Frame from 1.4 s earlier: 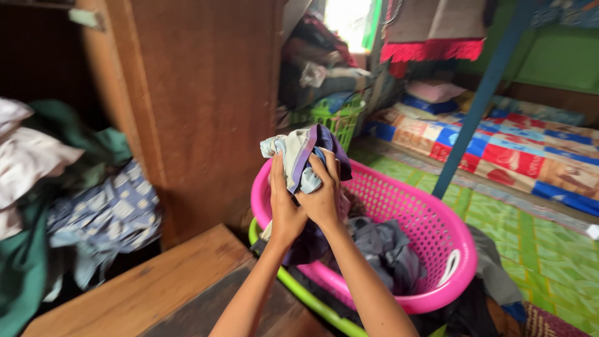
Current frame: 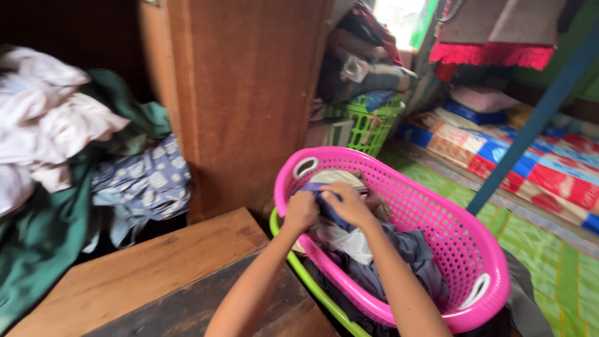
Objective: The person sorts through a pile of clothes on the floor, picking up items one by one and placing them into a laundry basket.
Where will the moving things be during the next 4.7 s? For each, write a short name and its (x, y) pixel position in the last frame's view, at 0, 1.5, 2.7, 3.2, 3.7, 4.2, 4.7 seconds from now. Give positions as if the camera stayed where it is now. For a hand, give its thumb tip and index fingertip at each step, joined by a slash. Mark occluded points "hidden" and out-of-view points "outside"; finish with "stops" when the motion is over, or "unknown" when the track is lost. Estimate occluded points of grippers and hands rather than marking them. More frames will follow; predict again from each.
white shirt with red trim: (47, 122) (47, 122) (64, 156) (118, 312) (128, 325) (138, 331) outside
left hand: (314, 202)/(312, 202) outside (5, 254)/outside outside/(53, 303) outside outside/(44, 288) outside/(41, 290)
right hand: (324, 195)/(322, 189) (39, 201)/(26, 149) (56, 224)/(37, 205) (119, 330)/(107, 323) (127, 321)/(134, 300) (132, 296)/(126, 290) (176, 302)/(164, 287)

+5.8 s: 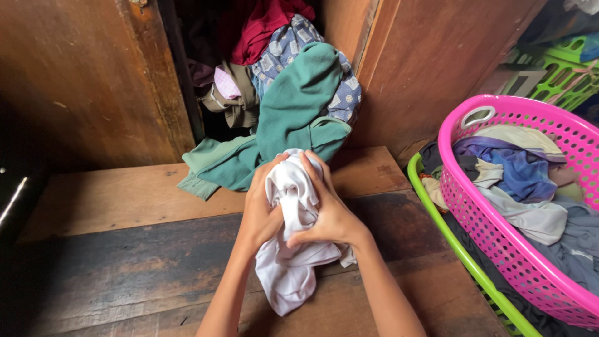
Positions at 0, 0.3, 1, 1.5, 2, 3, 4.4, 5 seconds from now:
white shirt with red trim: (295, 225) (308, 220) (344, 180) outside (597, 197) (573, 200) stops
green sweatshirt: (292, 117) (292, 117) (292, 117) (292, 117) (292, 117) (292, 117) (277, 156) (280, 182)
left hand: (295, 197)/(286, 156) (309, 233)/(280, 153) (321, 209)/(282, 145) (522, 144)/(521, 84) (532, 222)/(548, 179) (384, 164)/(388, 118) (257, 177)/(260, 128) (301, 195)/(311, 178)
right hand: (291, 241)/(304, 154) (311, 201)/(319, 158) (350, 178)/(366, 143) (579, 144)/outside (545, 217)/(576, 176) (450, 159)/(468, 121) (304, 191)/(312, 179) (322, 224)/(331, 152)

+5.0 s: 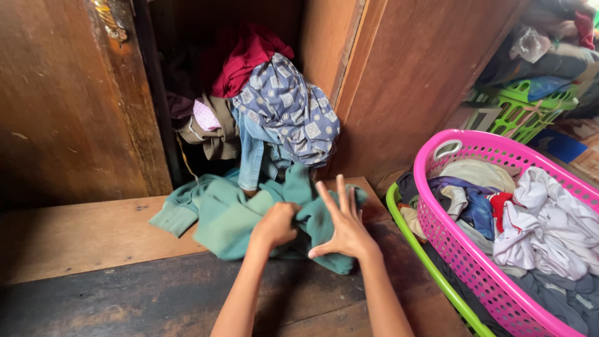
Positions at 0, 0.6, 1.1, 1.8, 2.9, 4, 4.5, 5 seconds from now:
green sweatshirt: (271, 217) (277, 231) (324, 240) (327, 246) outside (529, 252) stops
left hand: (291, 228)/(300, 209) (267, 251)/(273, 189) (314, 239)/(315, 215) (321, 290)/(314, 223) (548, 218)/outside (498, 273)/(520, 227) (317, 207)/(313, 150) (257, 153)/(261, 109)
right hand: (314, 259)/(321, 184) (326, 260)/(324, 237) (365, 264)/(379, 225) (352, 257)/(369, 225) outside (560, 260)/(573, 224) (355, 194)/(372, 150) (293, 154)/(299, 111)

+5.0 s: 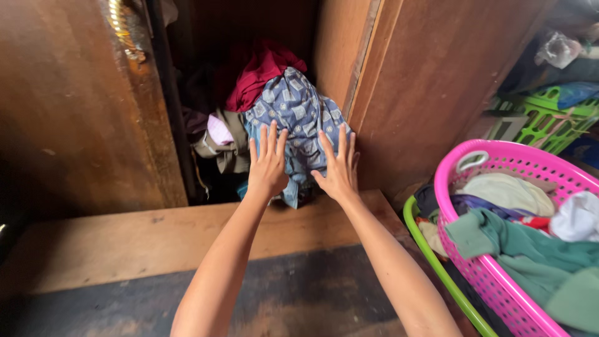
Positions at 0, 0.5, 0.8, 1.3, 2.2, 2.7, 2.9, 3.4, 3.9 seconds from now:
blue patterned garment: (299, 117) (305, 129) (312, 157) (325, 224) (329, 254) (329, 272) (330, 272) (396, 237) (557, 215)
left hand: (279, 172)/(284, 129) (285, 142)/(283, 138) (298, 174)/(292, 171) (328, 295)/(325, 284) (309, 279)/(312, 234) (308, 292)/(319, 232) (308, 286)/(314, 251) (390, 253)/(409, 216) (547, 230)/(566, 184)
right hand: (315, 173)/(321, 130) (331, 160)/(329, 140) (345, 189)/(342, 174) (374, 249)/(364, 235) (348, 301)/(345, 242) (345, 305)/(340, 261) (336, 325)/(347, 243) (405, 258)/(430, 227) (580, 244)/outside

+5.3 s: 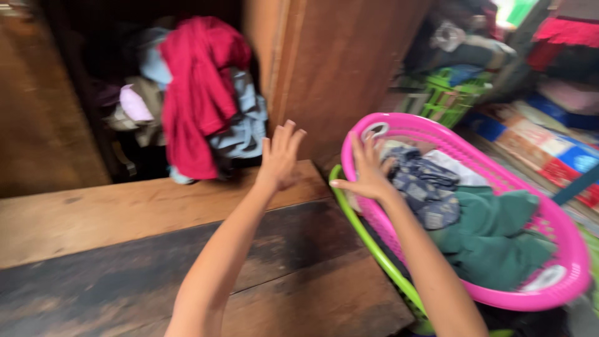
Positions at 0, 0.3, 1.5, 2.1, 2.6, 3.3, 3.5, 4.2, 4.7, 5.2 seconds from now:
red garment: (198, 89) (198, 89) (234, 195) (274, 200) (363, 179) (517, 158) (477, 203) (478, 224) stops
left hand: (295, 171)/(301, 130) (218, 162)/(205, 116) (237, 245)/(254, 213) (273, 205)/(282, 179) (319, 205)/(326, 143) (474, 138)/(490, 105) (437, 231)/(466, 183) (448, 272)/(468, 208) (359, 225)/(365, 163) (238, 261)/(219, 190)
right hand: (334, 187)/(355, 134) (239, 191)/(248, 134) (280, 207)/(272, 187) (277, 233)/(311, 176) (385, 173)/(399, 159) (528, 161)/(576, 142) (481, 217)/(532, 173) (461, 256)/(492, 217) (372, 193)/(388, 139) (234, 209)/(280, 178)

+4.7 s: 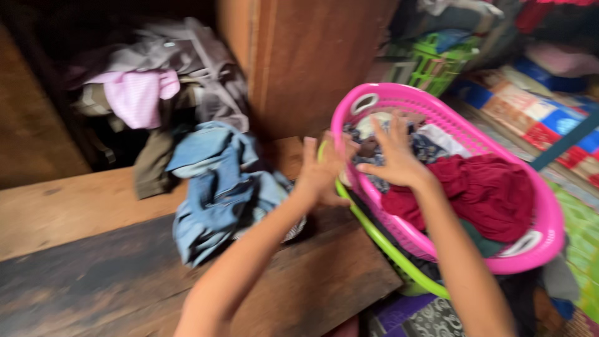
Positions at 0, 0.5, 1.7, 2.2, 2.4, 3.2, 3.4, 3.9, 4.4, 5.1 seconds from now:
light blue denim garment: (225, 192) (225, 192) (230, 215) (291, 164) (361, 125) (408, 138) (407, 134) (401, 132) (418, 129) (418, 129)
left hand: (349, 204)/(353, 143) (231, 246)/(206, 178) (225, 250)/(191, 188) (283, 180)/(284, 158) (343, 145)/(341, 117) (401, 152)/(408, 134) (401, 153)/(406, 140) (401, 154)/(402, 137) (272, 142)/(264, 100) (196, 146)/(193, 104)
right hand: (361, 172)/(375, 117) (223, 195)/(268, 161) (244, 264)/(265, 189) (306, 194)/(312, 154) (377, 166)/(388, 119) (425, 170)/(433, 144) (423, 169)/(433, 141) (424, 168)/(432, 138) (331, 136)/(351, 89) (210, 124)/(240, 92)

